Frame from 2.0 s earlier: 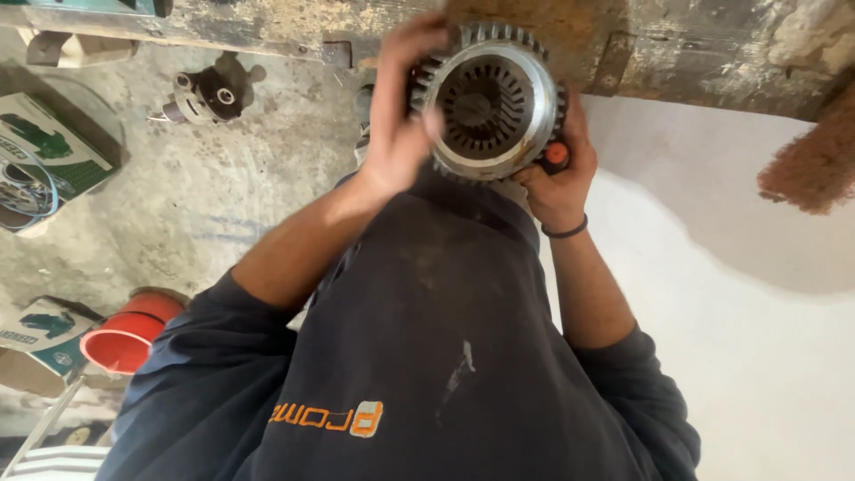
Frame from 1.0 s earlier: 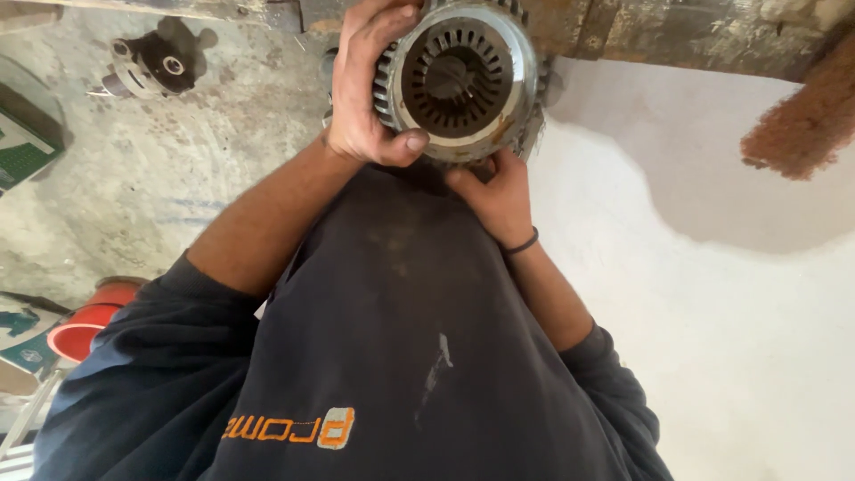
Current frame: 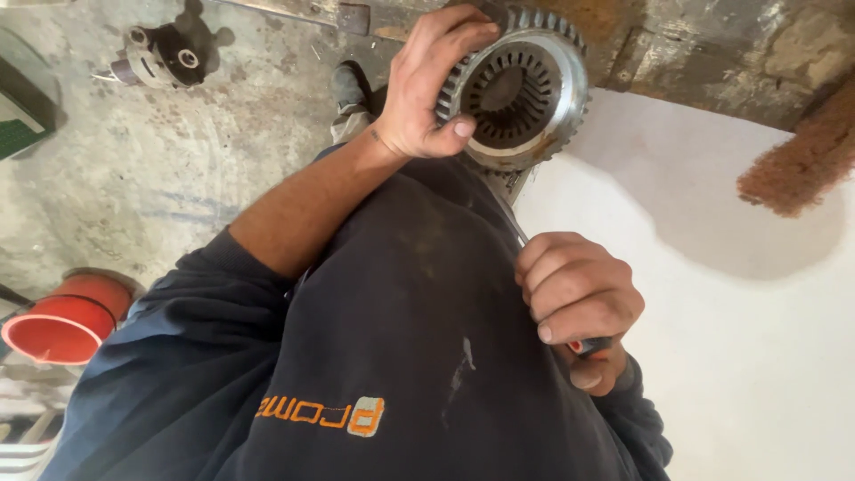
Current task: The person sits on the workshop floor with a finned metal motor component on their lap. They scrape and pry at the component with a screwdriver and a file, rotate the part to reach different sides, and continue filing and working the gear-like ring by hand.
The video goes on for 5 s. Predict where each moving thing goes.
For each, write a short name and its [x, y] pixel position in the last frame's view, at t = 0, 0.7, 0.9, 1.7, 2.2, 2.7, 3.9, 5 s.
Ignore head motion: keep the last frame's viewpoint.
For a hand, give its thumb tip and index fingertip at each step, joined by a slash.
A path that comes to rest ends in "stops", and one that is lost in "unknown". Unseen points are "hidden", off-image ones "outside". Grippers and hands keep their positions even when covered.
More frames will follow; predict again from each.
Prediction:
finned metal motor stator housing: [513, 94] [528, 96] [527, 94] [529, 92] [516, 91] [509, 87] [497, 95] [566, 115]
orange and black screwdriver: [545, 287] [580, 291] [548, 269] [561, 256] [545, 240] [540, 235] [512, 237] hidden
left hand: [473, 124]/[486, 27] [484, 128]/[494, 32] [483, 126]/[495, 30] [482, 121]/[500, 27] [479, 107]/[500, 21] [478, 102]/[493, 12] [477, 96]/[492, 9] [534, 103]/[566, 25]
right hand: [595, 383]/[547, 329] [628, 389]/[577, 343] [555, 355]/[532, 315] [583, 342]/[546, 280] [580, 303]/[550, 256] [596, 300]/[557, 228] [549, 299]/[542, 249] [564, 165]/[594, 142]

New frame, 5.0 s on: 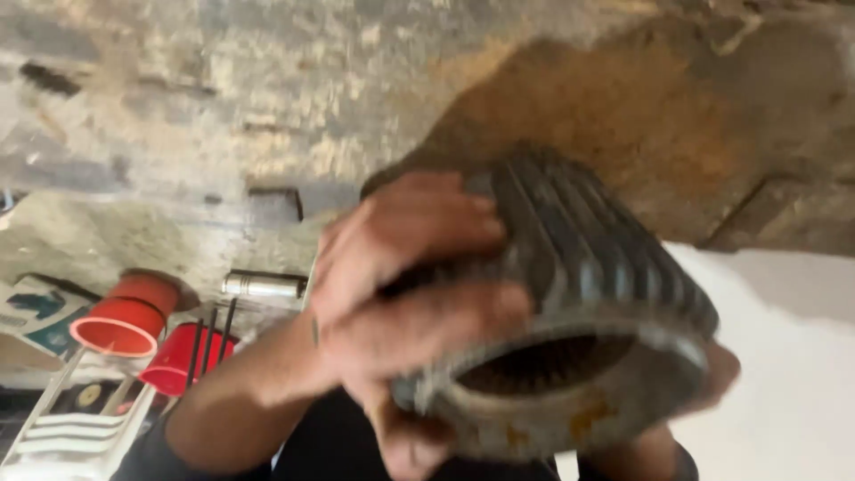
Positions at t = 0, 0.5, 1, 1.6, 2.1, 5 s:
finned metal motor stator housing: [554, 314] [510, 363] [508, 322] [512, 337] [499, 383] [514, 363]
orange and black screwdriver: hidden [592, 396] [607, 372] [603, 372] [586, 403] outside
left hand: [442, 446]/[510, 284] [449, 471]/[470, 322] [441, 369]/[467, 242] [457, 396]/[473, 265] outside/[449, 357] [460, 377]/[461, 287]
right hand: [568, 327]/[615, 289] [525, 389]/[608, 332] [570, 371]/[609, 327] [547, 363]/[609, 327] [539, 386]/[600, 351] outside

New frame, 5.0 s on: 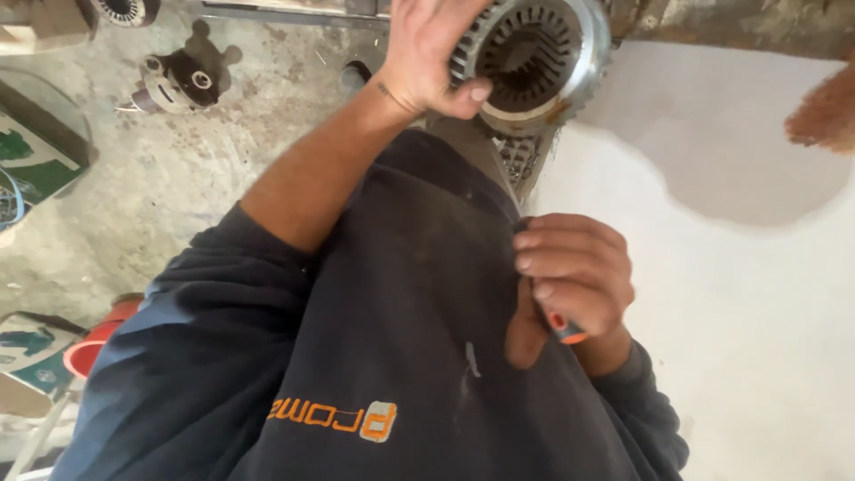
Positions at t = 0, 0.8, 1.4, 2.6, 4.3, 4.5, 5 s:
finned metal motor stator housing: [532, 60] [533, 39] [530, 25] [536, 31] hidden [534, 20] [523, 47]
orange and black screwdriver: [545, 287] [504, 153] [473, 149] [517, 167] [525, 172] [557, 161] [702, 238]
left hand: [489, 87]/outside [494, 65]/outside [522, 40]/outside [497, 54]/outside unknown
right hand: [508, 362]/[552, 284] [471, 190]/[517, 133] [449, 180]/[500, 124] [502, 221]/[553, 143] [501, 192]/[548, 142] [544, 145]/[556, 125] [797, 354]/[795, 246]

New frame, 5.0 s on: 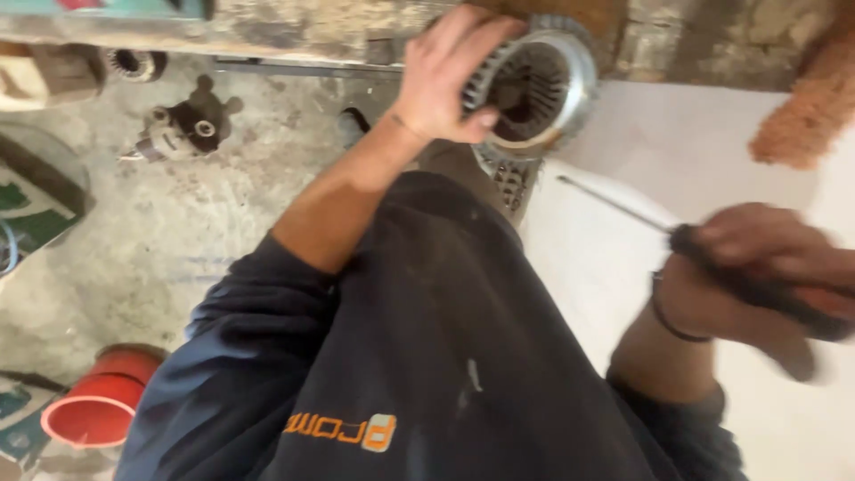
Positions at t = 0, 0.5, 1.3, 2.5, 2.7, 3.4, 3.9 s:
finned metal motor stator housing: [532, 88] [547, 94] [545, 95] [562, 75] [555, 74] [566, 68] [565, 60]
orange and black screwdriver: [708, 257] [568, 272] [582, 266] [594, 192] [554, 175] [592, 158] [580, 139]
left hand: [500, 106]/[511, 21] [511, 119]/[521, 33] [510, 122]/[524, 35] [546, 78]/outside [543, 77]/outside [559, 56]/outside [564, 54]/outside
right hand: [810, 362]/[795, 261] [546, 329]/[573, 271] [524, 315]/[577, 247] [567, 194]/[605, 163] [569, 187]/[600, 162] [608, 151]/[627, 129] [603, 155]/[626, 123]

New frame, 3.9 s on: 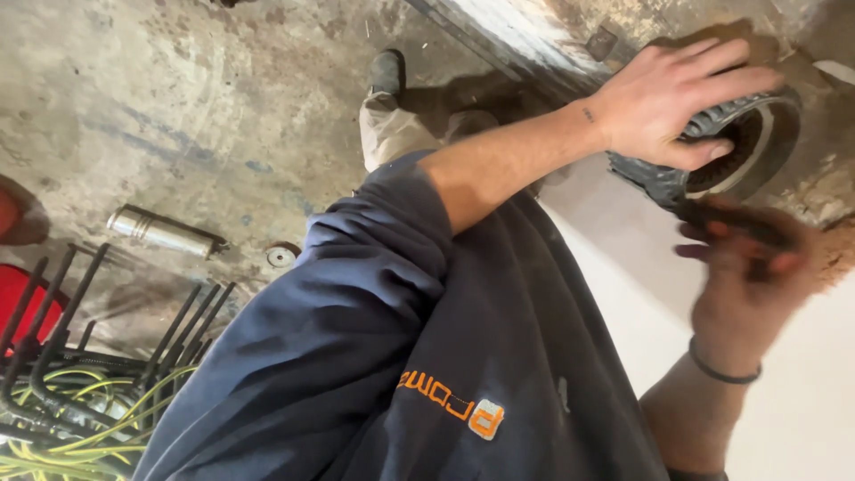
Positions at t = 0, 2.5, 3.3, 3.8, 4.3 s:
finned metal motor stator housing: [721, 147] [678, 170] [695, 164] [699, 161] [693, 164]
orange and black screwdriver: [719, 220] [678, 332] [690, 302] [703, 275] [702, 269]
left hand: [715, 141]/[771, 71] [643, 169]/[681, 110] [665, 161]/[711, 100] [672, 157]/[721, 94] [674, 161]/[721, 96]
right hand: [742, 244]/[765, 226] [635, 339]/[690, 317] [669, 305]/[712, 301] [690, 276]/[728, 268] [695, 260]/[720, 255]

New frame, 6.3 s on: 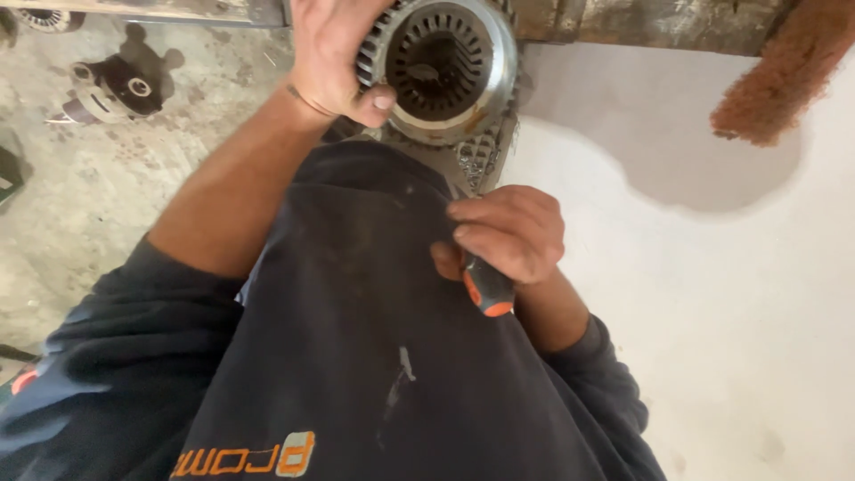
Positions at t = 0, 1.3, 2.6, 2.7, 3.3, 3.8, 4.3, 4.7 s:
finned metal motor stator housing: [441, 64] [450, 70] [430, 72] [431, 76] [424, 73] [425, 67] [419, 66] [423, 50]
orange and black screwdriver: [478, 265] outside hidden hidden hidden hidden hidden hidden
black-handled knife: hidden hidden [571, 210] [535, 276] [469, 245] [436, 189] [429, 170] [513, 211]
left hand: [392, 95]/outside [409, 107]/outside [391, 110]/outside [391, 108]/outside [394, 96]/outside [398, 82]/outside [397, 88]/outside [392, 59]/outside
right hand: [431, 235]/[464, 226] outside [669, 285]/[627, 269] [557, 300]/[587, 312] [468, 301]/[506, 284] [441, 214]/[477, 209] [436, 185]/[460, 179] [576, 258]/[592, 230]

